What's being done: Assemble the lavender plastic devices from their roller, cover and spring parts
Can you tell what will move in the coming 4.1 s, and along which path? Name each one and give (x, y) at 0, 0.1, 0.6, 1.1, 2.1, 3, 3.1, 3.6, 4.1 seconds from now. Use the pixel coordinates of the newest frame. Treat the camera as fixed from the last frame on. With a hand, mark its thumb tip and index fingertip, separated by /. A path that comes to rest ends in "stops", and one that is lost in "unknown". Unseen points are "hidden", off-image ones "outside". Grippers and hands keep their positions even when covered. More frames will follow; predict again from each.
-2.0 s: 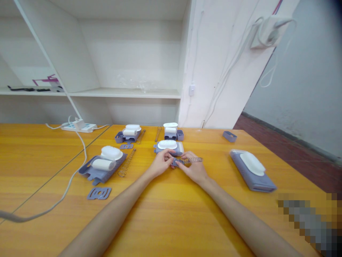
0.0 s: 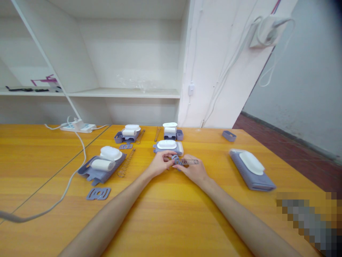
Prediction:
long metal wire spring: (187, 162) (187, 161) (190, 158) (187, 156) (187, 149) (181, 149) (181, 149) (180, 149) (182, 155)
right hand: (175, 166)/(181, 164) (176, 166)/(181, 164) (176, 164)/(182, 164) (179, 165)/(177, 155) (179, 161)/(176, 155) stops

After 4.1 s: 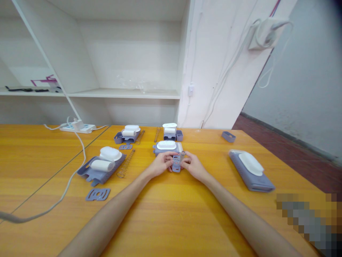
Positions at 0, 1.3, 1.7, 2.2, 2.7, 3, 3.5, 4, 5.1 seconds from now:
lavender slotted plastic plate: (176, 163) (184, 156) (200, 146) (212, 144) (223, 142) (216, 142) (198, 159) (191, 157) (202, 129)
long metal wire spring: (182, 156) (191, 140) (208, 132) (217, 131) (224, 129) (216, 130) (193, 142) (194, 140) (197, 147)
lavender oval end cap: (228, 137) (228, 137) (228, 137) (228, 137) (223, 134) (213, 137) (182, 156) (185, 162) (179, 160)
left hand: (177, 162)/(179, 155) (178, 159)/(177, 158) (178, 159)/(177, 158) (177, 159)/(177, 159) (177, 159)/(176, 158) (177, 159)/(176, 158) (177, 159)/(177, 158) (187, 179)/(192, 162) (176, 156)/(174, 163)
right hand: (179, 163)/(178, 156) (188, 151)/(186, 152) (202, 141)/(201, 142) (218, 137)/(221, 140) (220, 136)/(224, 139) (215, 138)/(217, 142) (195, 149)/(196, 155) (192, 149)/(195, 132) (196, 138)/(196, 143)

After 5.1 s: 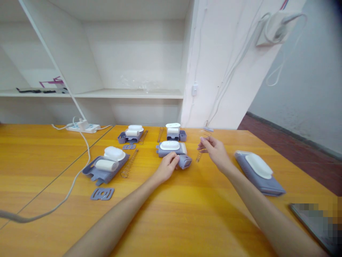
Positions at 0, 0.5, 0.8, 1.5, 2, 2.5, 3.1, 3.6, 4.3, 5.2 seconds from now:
lavender slotted plastic plate: (207, 129) (197, 131) (194, 132) (194, 134) (198, 137) (197, 141) (194, 144) (190, 147) (189, 147) (192, 146)
long metal wire spring: (202, 148) (202, 146) (198, 152) (192, 148) (195, 149) (193, 151) (191, 152) (190, 154) stops
left hand: (180, 156)/(178, 164) (183, 161)/(178, 161) (186, 168)/(183, 159) (181, 168)/(183, 158) (181, 169)/(183, 158) (185, 170)/(185, 157) stops
right hand: (201, 138)/(201, 144) (197, 143)/(194, 143) (192, 146)/(191, 143) (189, 150)/(190, 141) (187, 150)/(195, 146) (186, 152)/(190, 150) (185, 153)/(189, 151) (183, 157)/(186, 153) (182, 159)/(186, 154) (184, 157)/(188, 152)

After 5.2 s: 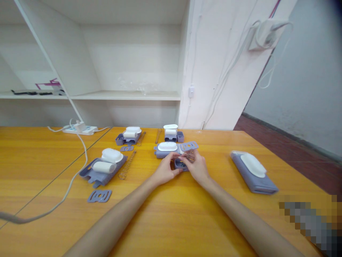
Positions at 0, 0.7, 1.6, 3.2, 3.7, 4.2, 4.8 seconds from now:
lavender slotted plastic plate: (189, 146) (193, 146) (193, 137) (169, 180) (166, 173) (160, 156) (175, 150)
long metal wire spring: (188, 156) (188, 155) (187, 147) (168, 165) (164, 161) (164, 157) (164, 152)
lavender oval end cap: (181, 164) (180, 163) (177, 159) (166, 158) (163, 156) (152, 151) (155, 154)
lavender device body with white oval cover: (169, 149) (169, 149) (169, 149) (178, 153) (180, 154) (187, 147) (190, 146)
left hand: (183, 170)/(182, 158) (183, 169)/(181, 157) (177, 156)/(176, 151) (169, 155)/(169, 155) (166, 152)/(166, 153) (151, 149)/(153, 150) (148, 147)/(144, 147)
right hand: (181, 157)/(184, 152) (183, 158)/(185, 155) (181, 161)/(184, 154) (180, 162)/(188, 144) (182, 163)/(188, 150) (187, 156)/(194, 146) (189, 155)/(197, 145)

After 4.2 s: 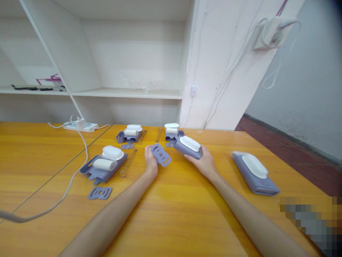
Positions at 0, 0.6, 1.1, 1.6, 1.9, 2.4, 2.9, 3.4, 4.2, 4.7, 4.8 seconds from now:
lavender slotted plastic plate: (161, 155) (176, 149) (177, 142) hidden hidden hidden hidden hidden hidden hidden hidden
long metal wire spring: (165, 156) (165, 151) (164, 145) (164, 145) (166, 149) (167, 152) hidden hidden hidden hidden hidden
lavender oval end cap: (153, 150) (156, 152) (152, 150) (151, 150) (153, 150) (158, 150) (164, 153) (164, 152) stops
lavender device body with white oval cover: (189, 146) (192, 145) (190, 149) (191, 150) (189, 151) (187, 154) (184, 156) stops
left hand: (152, 147)/(154, 148) (149, 146)/(146, 146) (147, 143)/(146, 145) (152, 142)/(147, 144) (154, 142)/(153, 143) (159, 143)/(157, 141) (166, 146)/(167, 142) (167, 147)/(166, 142) (169, 151)/(164, 140) (170, 152)/(166, 140) (171, 155)/(166, 140)
right hand: (188, 156)/(196, 146) (191, 154)/(199, 144) (189, 159)/(196, 144) (192, 158)/(199, 145) (191, 159)/(197, 144) (193, 161)/(194, 146) (189, 164)/(191, 147) (188, 165)/(189, 147) (187, 167)/(188, 149) stops

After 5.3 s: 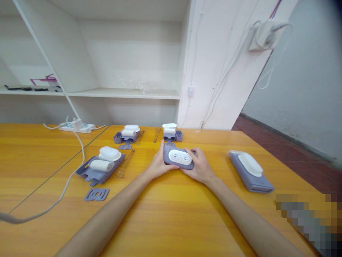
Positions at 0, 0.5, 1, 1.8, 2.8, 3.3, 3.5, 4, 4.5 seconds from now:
lavender oval end cap: (165, 153) (165, 153) (165, 153) (165, 153) (164, 152) (165, 152) (165, 152) (166, 156) (176, 170)
left hand: (178, 167)/(164, 140) (177, 166)/(164, 140) (177, 166)/(165, 141) (178, 166)/(165, 141) (178, 165)/(164, 140) (177, 161)/(167, 143) (176, 161)/(166, 143) (176, 158)/(170, 145) (180, 166)/(180, 156)
right hand: (184, 166)/(185, 149) (183, 167)/(185, 149) (183, 167)/(185, 149) (183, 167)/(185, 149) (182, 167)/(185, 149) (182, 168)/(185, 150) (182, 168)/(184, 150) (184, 163)/(184, 152) (195, 154)/(191, 148)

